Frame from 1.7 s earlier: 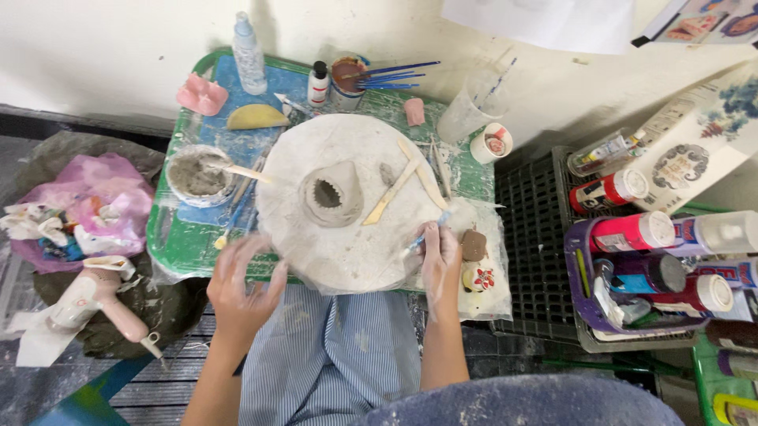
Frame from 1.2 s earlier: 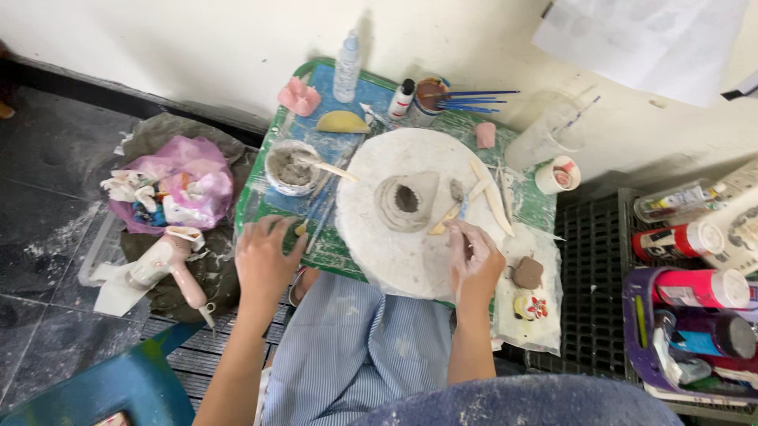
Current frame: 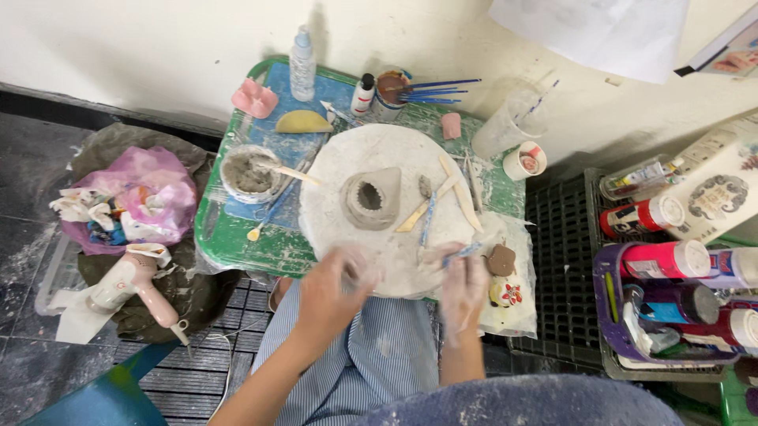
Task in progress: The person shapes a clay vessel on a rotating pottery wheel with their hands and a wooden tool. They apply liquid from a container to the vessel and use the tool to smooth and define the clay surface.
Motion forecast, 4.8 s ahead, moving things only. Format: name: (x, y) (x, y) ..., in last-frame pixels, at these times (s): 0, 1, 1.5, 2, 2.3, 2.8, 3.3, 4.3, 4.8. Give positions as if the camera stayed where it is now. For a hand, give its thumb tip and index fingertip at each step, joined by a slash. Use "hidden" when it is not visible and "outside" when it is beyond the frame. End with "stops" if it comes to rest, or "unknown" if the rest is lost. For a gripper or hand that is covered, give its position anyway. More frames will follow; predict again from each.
blue-handled sculpting tool: (459, 253) (412, 225) (410, 226) (419, 224) (411, 224) (409, 217) (406, 214) (413, 214) (411, 211)
left hand: (380, 273)/(359, 265) (390, 225)/(344, 187) (385, 227)/(340, 186) (387, 229)/(339, 184) (381, 228)/(338, 183) (384, 227)/(341, 183) stops
right hand: (450, 254)/(439, 244) (429, 235)/(424, 220) (425, 235)/(420, 222) (442, 234)/(432, 218) (436, 230)/(429, 220) (440, 220)/(428, 210) (436, 216)/(422, 205) (442, 212)/(434, 205) (439, 208)/(429, 200)

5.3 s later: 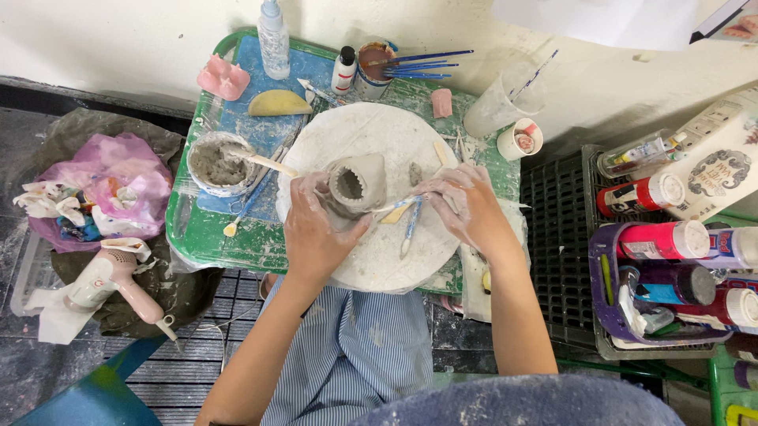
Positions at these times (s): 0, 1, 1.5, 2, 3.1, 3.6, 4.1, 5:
gray clay vessel: (352, 186) (353, 187) (354, 189) (362, 206) stops
blue-handled sculpting tool: (400, 204) (425, 211) (426, 211) (445, 226) (433, 234) (405, 234) (426, 231) (416, 223)
left hand: (368, 217)/(323, 175) (372, 220)/(325, 176) (365, 223)/(322, 178) (388, 273)/(328, 219) (386, 243)/(331, 187) (385, 243)/(332, 193) stops
right hand: (429, 200)/(424, 191) (446, 214)/(441, 207) (442, 218)/(435, 211) (451, 240)/(449, 229) (418, 234)/(422, 221) (399, 238)/(401, 227) (409, 232)/(411, 219) (397, 230)/(400, 216)

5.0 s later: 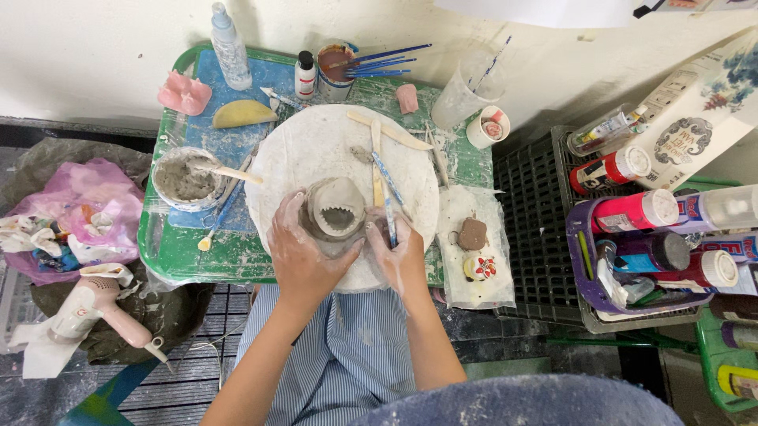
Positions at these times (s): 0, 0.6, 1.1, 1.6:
right hand: (372, 227)/(373, 213) (375, 229)/(376, 218) (378, 232)/(380, 227) (365, 225)/(374, 211)

